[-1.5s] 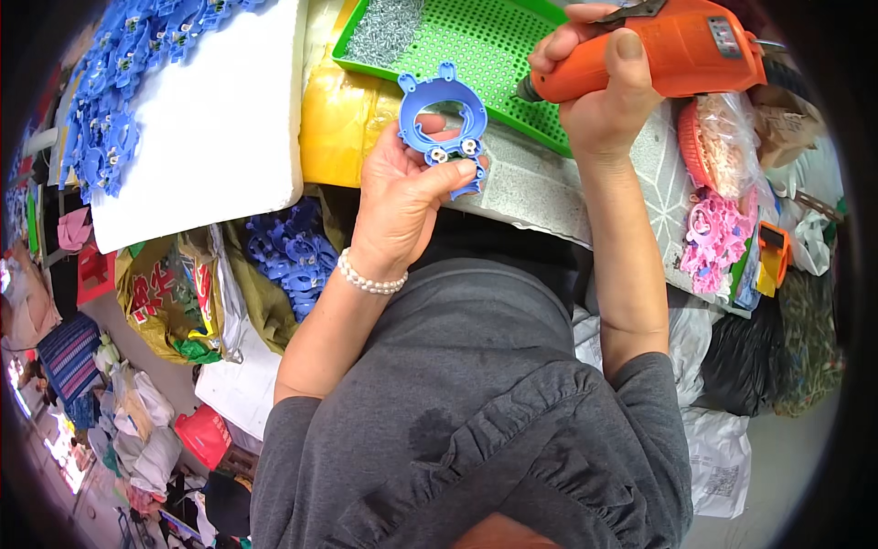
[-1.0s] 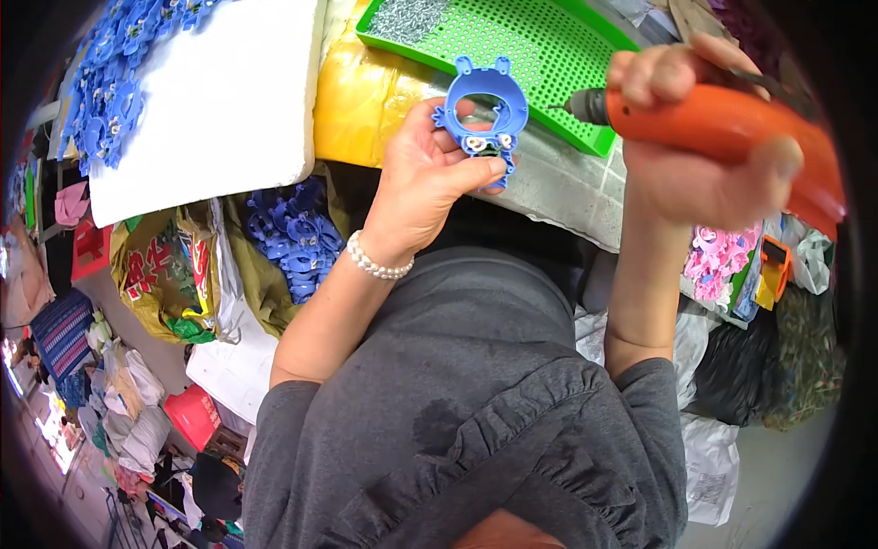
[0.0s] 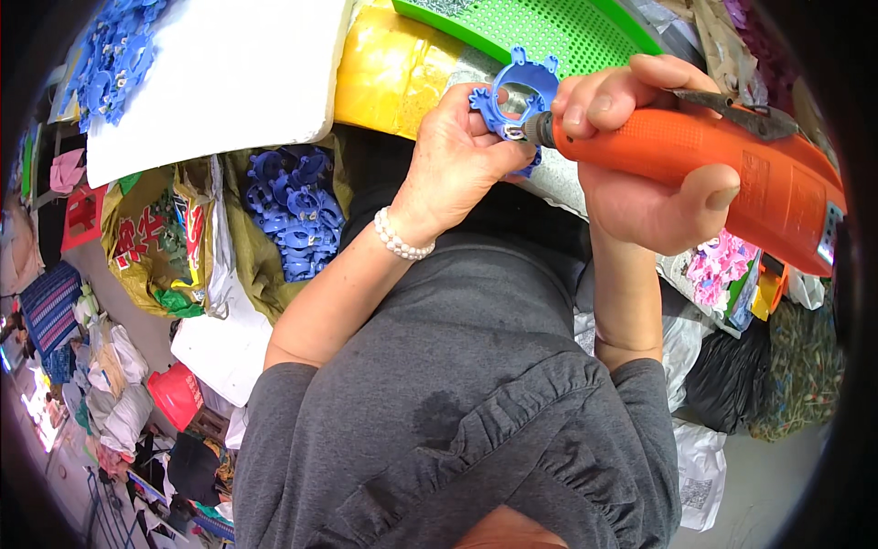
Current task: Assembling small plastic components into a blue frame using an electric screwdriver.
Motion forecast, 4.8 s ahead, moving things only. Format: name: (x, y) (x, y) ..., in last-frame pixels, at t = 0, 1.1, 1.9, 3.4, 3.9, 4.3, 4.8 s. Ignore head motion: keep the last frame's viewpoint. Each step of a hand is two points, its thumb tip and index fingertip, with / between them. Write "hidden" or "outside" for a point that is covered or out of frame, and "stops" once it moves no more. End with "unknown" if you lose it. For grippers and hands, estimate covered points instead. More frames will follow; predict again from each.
orange electric screwdriver: (700, 165) (731, 154) (731, 168) (726, 144) (719, 145) (743, 102) (717, 56)
blue plastic frame: (520, 107) (477, 93) (339, 203) hidden hidden hidden hidden
blue plastic frame: hidden hidden hidden hidden (98, 104) (186, 93) (458, 94)
left hand: (533, 148)/(509, 109) (464, 133)/(502, 72) (345, 238)/(324, 174) (123, 76)/(122, 86) (112, 107)/(99, 121) (195, 118)/(194, 80) (480, 136)/(482, 89)
right hand: (758, 236)/(655, 56) (781, 205)/(710, 67) (757, 190)/(711, 94) (742, 139)/(688, 77) (728, 144)/(680, 80) (746, 92)/(687, 32) (715, 44)/(657, 6)

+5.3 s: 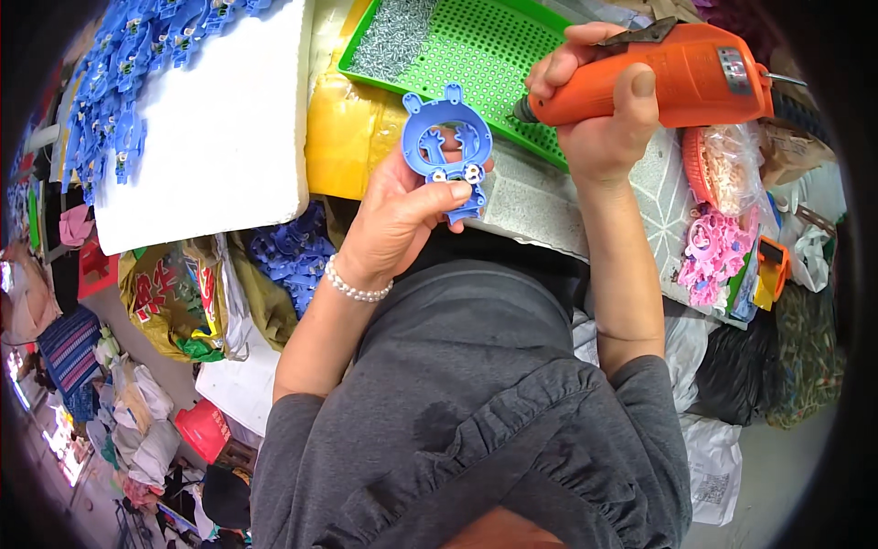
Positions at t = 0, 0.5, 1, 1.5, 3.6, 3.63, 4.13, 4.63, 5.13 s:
orange electric screwdriver: (652, 80) (647, 78) (689, 122) (655, 192) (683, 130) (687, 136) (615, 218) (614, 227) (645, 218)
blue plastic frame: (449, 151) (457, 149) (460, 151) (463, 149) (463, 159) (462, 159) (473, 155) (472, 152) (480, 146)
left hand: (466, 181)/(465, 136) (479, 188)/(467, 142) (481, 188)/(469, 149) (485, 187)/(470, 143) (483, 197)/(462, 155) (484, 197)/(463, 155) (491, 193)/(471, 159) (491, 185)/(481, 158) (492, 193)/(473, 163)
right hand: (653, 78)/(570, 33) (649, 73)/(569, 28) (750, 167)/(641, 32) (754, 293)/(619, 92) (711, 145)/(614, 45) (727, 166)/(627, 48) (727, 344)/(584, 119) (683, 303)/(564, 127) (736, 290)/(641, 137)

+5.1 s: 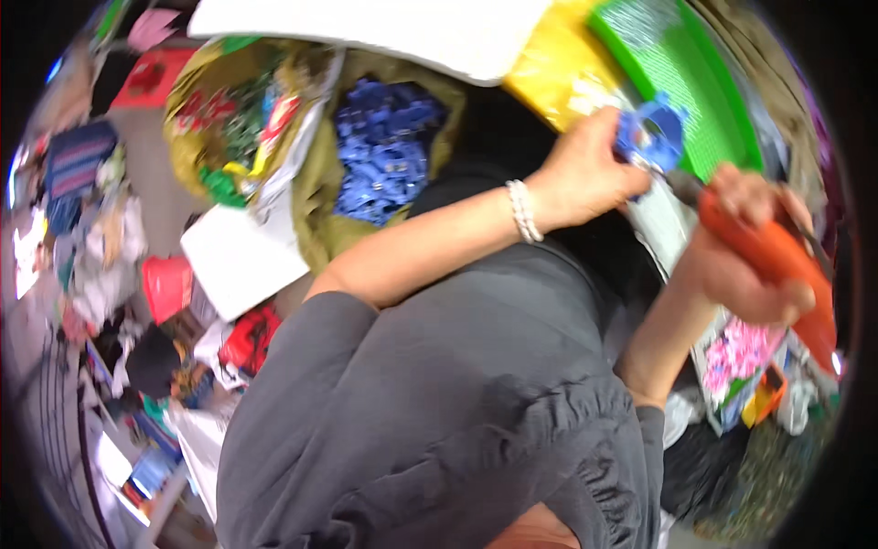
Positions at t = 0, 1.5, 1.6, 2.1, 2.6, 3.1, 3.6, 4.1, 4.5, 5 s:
orange electric screwdriver: (768, 254) (783, 274) (782, 268) (783, 267) (780, 248) (787, 268) (803, 194) (789, 187) (783, 184) (804, 219)
blue plastic frame: hidden hidden hidden hidden hidden hidden (599, 114) (612, 115) (617, 116) (627, 134)
right hand: (799, 335)/(790, 199) (784, 276)/(774, 215) (783, 270)/(773, 211) (782, 261)/(769, 208) (778, 240)/(767, 191) (783, 260)/(770, 202) (797, 177)/(768, 128) (790, 185)/(751, 116) (786, 184)/(747, 117) (816, 257)/(785, 141)

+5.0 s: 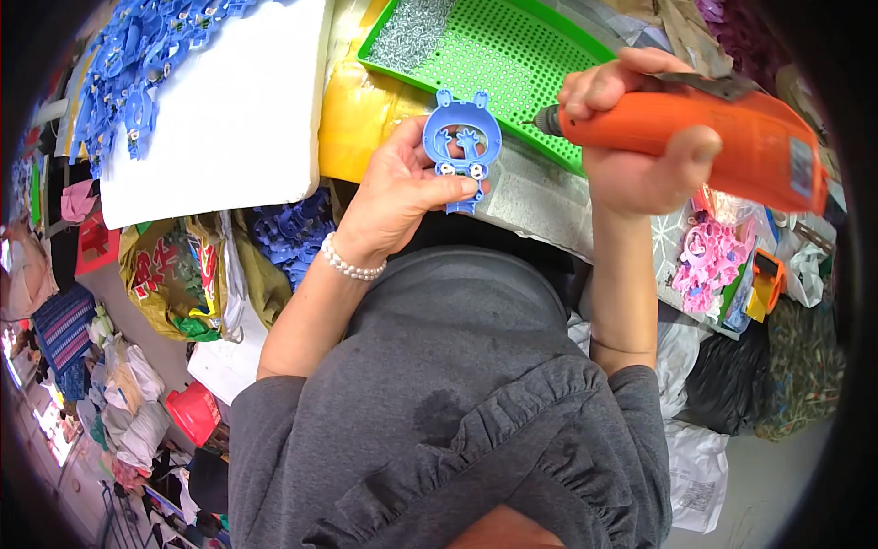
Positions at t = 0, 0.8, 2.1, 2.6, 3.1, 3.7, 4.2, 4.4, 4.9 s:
orange electric screwdriver: (693, 135) (653, 194) (656, 87) (684, 106) (617, 177) (626, 203) (691, 331) (696, 288) (676, 223)
blue plastic frame: (462, 148) (467, 141) (464, 138) (471, 141) (472, 135) (474, 134) (485, 153) (377, 201) hidden
left hand: (474, 181)/(461, 129) (482, 178)/(462, 122) (476, 172)/(465, 125) (478, 176)/(471, 125) (483, 173)/(477, 125) (491, 175)/(481, 124) (481, 208)/(463, 146) (388, 236)/(359, 183) (228, 235)/(198, 225)
right hand: (728, 174)/(630, 50) (702, 263)/(593, 98) (647, 80)/(590, 37) (705, 109)/(618, 33) (690, 263)/(528, 61) (658, 249)/(532, 86) (743, 428)/(715, 200) (760, 366)/(704, 193) (705, 245)/(636, 132)

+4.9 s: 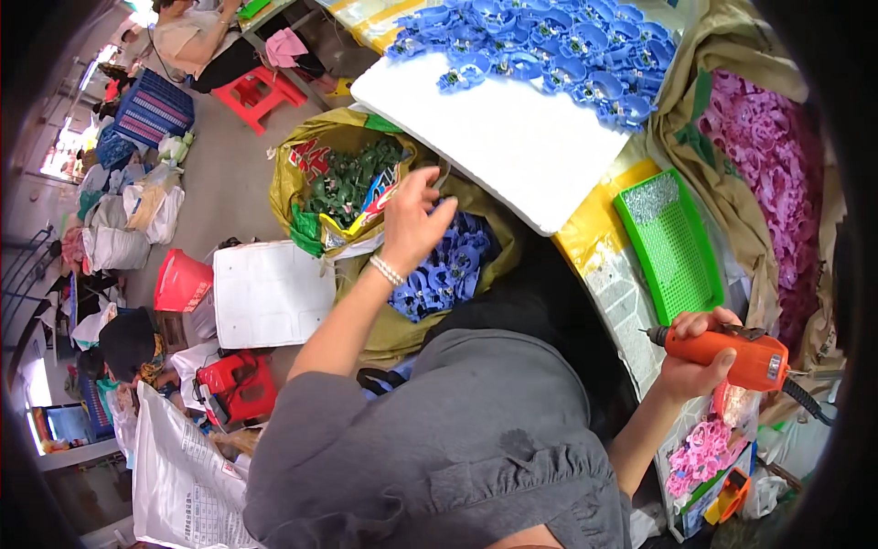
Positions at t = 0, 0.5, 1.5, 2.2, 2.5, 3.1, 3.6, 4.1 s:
orange electric screwdriver: (723, 353) (733, 335) (759, 288) (746, 265) (753, 269) (770, 282) (763, 312) (757, 317)
blue plastic frame: (465, 71) (464, 68) (636, 246) (648, 266) (647, 268) (653, 264) stops
left hand: (452, 201)/(437, 172) (462, 80)/(446, 65) (629, 275)/(641, 243) (651, 300)/(659, 270) (647, 301)/(655, 272) (655, 293)/(657, 269) stops
right hand: (735, 360)/(721, 308) (740, 331)/(727, 295) (755, 275)/(745, 258) (743, 249)/(732, 239) unknown

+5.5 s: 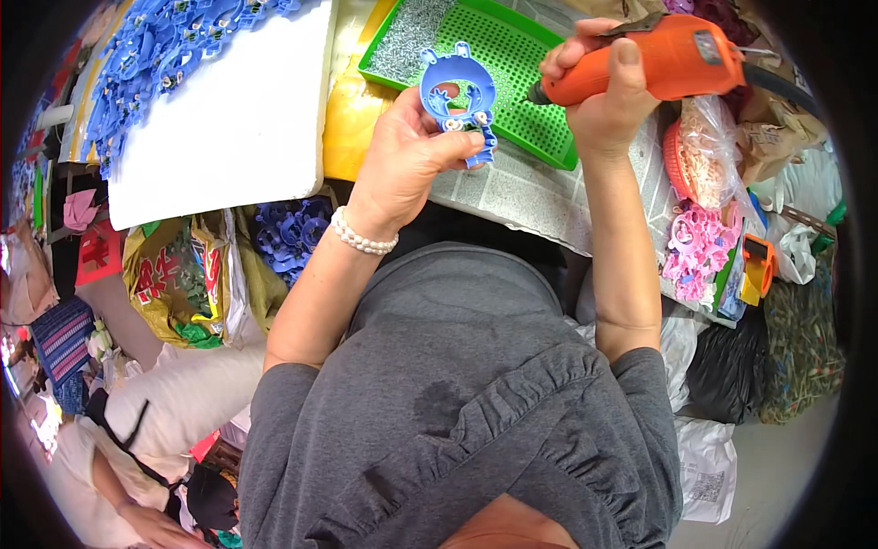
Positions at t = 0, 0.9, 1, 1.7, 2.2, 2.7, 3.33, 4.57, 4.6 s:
orange electric screwdriver: (642, 65) (668, 141) (667, 142) (678, 149) (667, 113) (656, 93) (645, 90) stops
blue plastic frame: (458, 102) (498, 116) (496, 116) (446, 120) (302, 255) hidden hidden hidden hidden
blue plastic frame: hidden hidden hidden hidden hidden (171, 68) (188, 75) (269, 91) (275, 90)
left hand: (479, 134)/(468, 95) (518, 157)/(509, 117) (517, 155)/(508, 117) (459, 169)/(434, 120) (302, 277)/(280, 243) (178, 134)/(164, 131) (183, 77)/(171, 80) (249, 99)/(282, 83) (255, 98)/(290, 83)
right hand: (628, 45)/(585, 25) (738, 197)/(600, 47) (734, 198)/(596, 50) (785, 238)/(697, 72) (709, 128)/(620, 41) (666, 92)/(606, 41) (641, 80)/(598, 45) (631, 78)/(589, 47) (631, 78)/(589, 47)

